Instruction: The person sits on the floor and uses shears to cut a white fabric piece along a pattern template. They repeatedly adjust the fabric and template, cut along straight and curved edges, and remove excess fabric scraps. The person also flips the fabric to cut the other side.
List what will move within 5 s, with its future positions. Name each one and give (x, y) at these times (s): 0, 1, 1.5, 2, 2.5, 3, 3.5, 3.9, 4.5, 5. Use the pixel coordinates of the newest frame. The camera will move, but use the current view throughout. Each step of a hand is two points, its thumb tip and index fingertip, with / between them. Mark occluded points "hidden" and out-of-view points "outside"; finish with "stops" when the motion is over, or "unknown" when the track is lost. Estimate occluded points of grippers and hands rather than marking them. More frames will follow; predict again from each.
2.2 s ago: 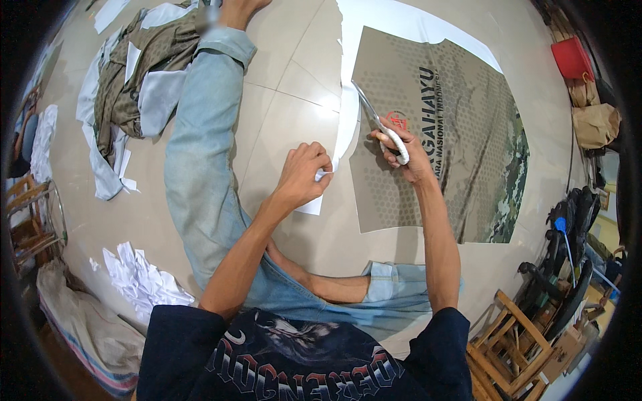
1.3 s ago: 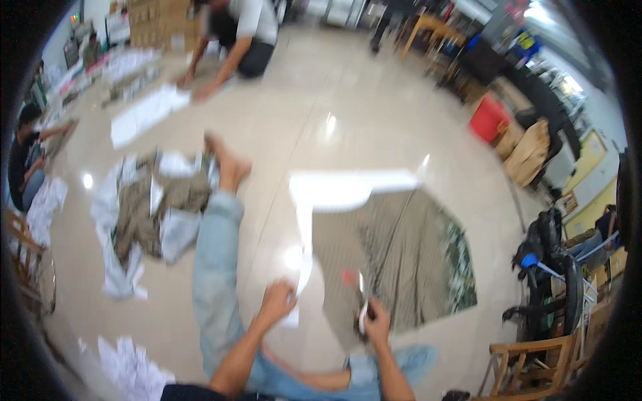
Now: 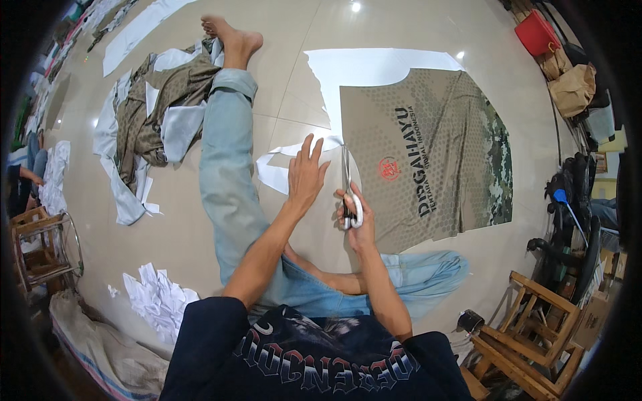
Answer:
white-handled shears: (349, 192) (348, 178) (346, 173) (347, 156) (345, 141) (347, 120) (343, 119) (414, 207) (446, 217) (440, 197)
olive camouflage printed shirt panel: (429, 160) (429, 160) (429, 160) (429, 160) (429, 160) (429, 160) (429, 160) (429, 154) (397, 171) (396, 176)
white excess fabric strip: (356, 68) (350, 69) (349, 68) (350, 67) (350, 67) (349, 64) (349, 64) (361, 65) (292, 172) (292, 178)
left hand: (326, 162)/(321, 144) (324, 165)/(321, 164) (324, 166)/(321, 165) (325, 168)/(321, 166) (324, 170)/(321, 168) (324, 170)/(322, 168) (323, 169)/(321, 168) (349, 110)/(350, 83) (305, 237)/(292, 223) (361, 143)/(358, 135)
right hand: (348, 198)/(350, 183) (342, 182)/(347, 167) (338, 179)/(344, 164) (342, 165)/(346, 149) (339, 145)/(344, 134) (347, 127)/(347, 115) (343, 125)/(345, 115) (397, 215)/(418, 200) (432, 225)/(451, 218) (428, 204)/(447, 197)

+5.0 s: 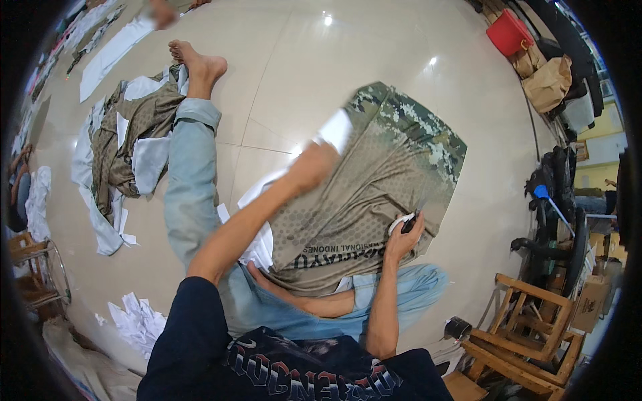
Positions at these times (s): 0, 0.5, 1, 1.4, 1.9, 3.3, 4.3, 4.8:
white-handled shears: (414, 213) (413, 216) (412, 213) (417, 165) (408, 157) (336, 290) (311, 256) (310, 256)
olive camouflage printed shirt panel: (366, 195) (376, 206) (353, 178) (352, 153) (370, 107) (375, 136) stops
white excess fabric strip: (261, 206) (299, 190) (269, 185) (266, 191) (285, 117) (287, 174) stops
left hand: (329, 164)/(325, 157) (368, 147)/(359, 146) (268, 61)/(259, 43) (322, 110)/(319, 87) (300, 144)/(297, 115) (292, 237)/(272, 194) unknown
right hand: (402, 221)/(421, 212) (403, 222)/(422, 214) (401, 221)/(420, 211) (409, 176)/(425, 163) (402, 166)/(415, 149) (342, 297)/(335, 280) (305, 264)/(312, 247) (303, 265)/(311, 246)

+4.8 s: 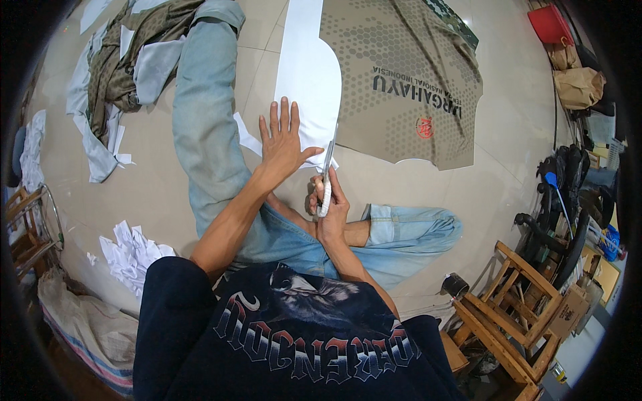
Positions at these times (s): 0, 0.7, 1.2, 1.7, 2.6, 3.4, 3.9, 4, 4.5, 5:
white-handled shears: (327, 177) (332, 156) (339, 138) (348, 125) (356, 102) (359, 79) (359, 65) (360, 66) (420, 141) (356, 188)
olive camouflage printed shirt panel: (403, 72) (403, 72) (403, 72) (403, 72) (403, 72) (403, 72) (403, 72) (403, 72) (412, 65) (412, 90)
white excess fabric strip: (308, 85) (308, 85) (308, 85) (308, 85) (308, 85) (308, 85) (308, 85) (308, 85) (318, 112) (326, 129)
right hand: (318, 186)/(329, 167) (325, 162)/(333, 148) (334, 144)/(340, 131) (344, 134)/(347, 120) (351, 109)/(353, 97) (360, 87)/(357, 75) (363, 74)/(357, 64) (364, 74)/(358, 63) (415, 154)/(426, 137) (356, 198)/(359, 180)

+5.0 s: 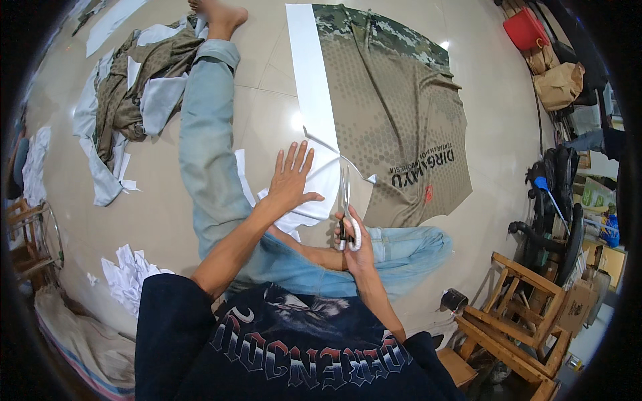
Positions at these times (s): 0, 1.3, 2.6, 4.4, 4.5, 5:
white-handled shears: (347, 213) (340, 177) (335, 144) (332, 127) (333, 124) (331, 107)
right hand: (347, 222)/(349, 205) (336, 186)/(340, 171) (331, 150)/(335, 139) (326, 131)/(331, 120) (329, 128)/(332, 118) (328, 111)/(329, 102)

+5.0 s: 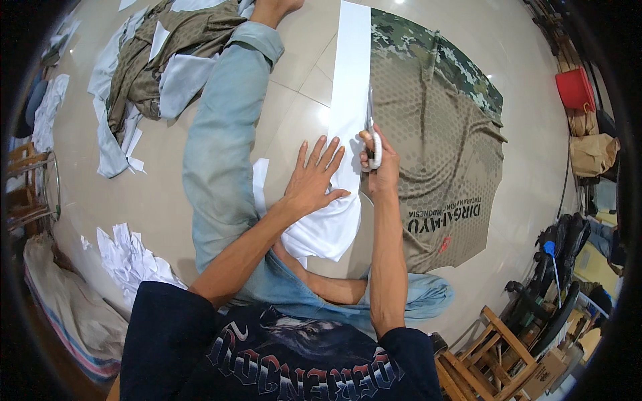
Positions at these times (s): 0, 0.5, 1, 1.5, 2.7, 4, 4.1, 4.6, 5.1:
white-handled shears: (373, 132) (376, 107) (377, 86) (377, 65) (375, 30) (470, 259) (482, 245) (417, 135) outside
olive camouflage printed shirt panel: (436, 140) (436, 140) (436, 140) (436, 140) (436, 140) (427, 138) (431, 139) (436, 106) (185, 60)
white excess fabric strip: (344, 170) (344, 170) (344, 170) (344, 170) (344, 170) (313, 221) (323, 218) (307, 177) (310, 220)
right hand: (370, 137)/(372, 125) (376, 112)/(374, 103) (375, 88)/(376, 84) (377, 70)/(376, 66) (374, 31)/(370, 33) (463, 250)/(468, 242) (466, 232)/(479, 236) (402, 146)/(426, 119) outside

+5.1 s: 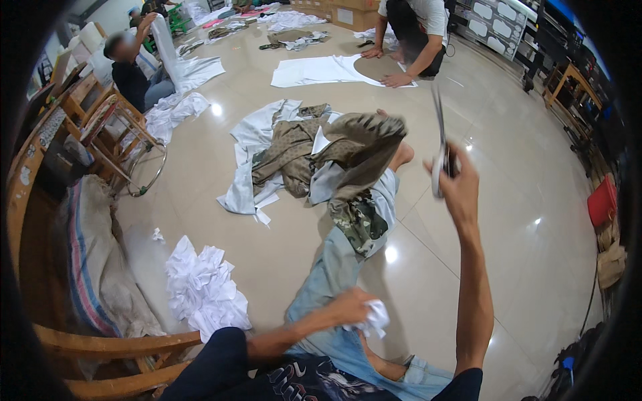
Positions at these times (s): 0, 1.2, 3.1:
white-handled shears: (441, 146) (466, 328) (460, 342)
olive camouflage printed shirt panel: (361, 175) (310, 138) (290, 140)
white excess fabric strip: (373, 318) (211, 278) (211, 278)
left hand: (364, 306)/(372, 301) (322, 180)/(310, 153) (360, 239)/(347, 212)
right hand: (432, 168)/(447, 148) (454, 330)/(465, 324) unknown

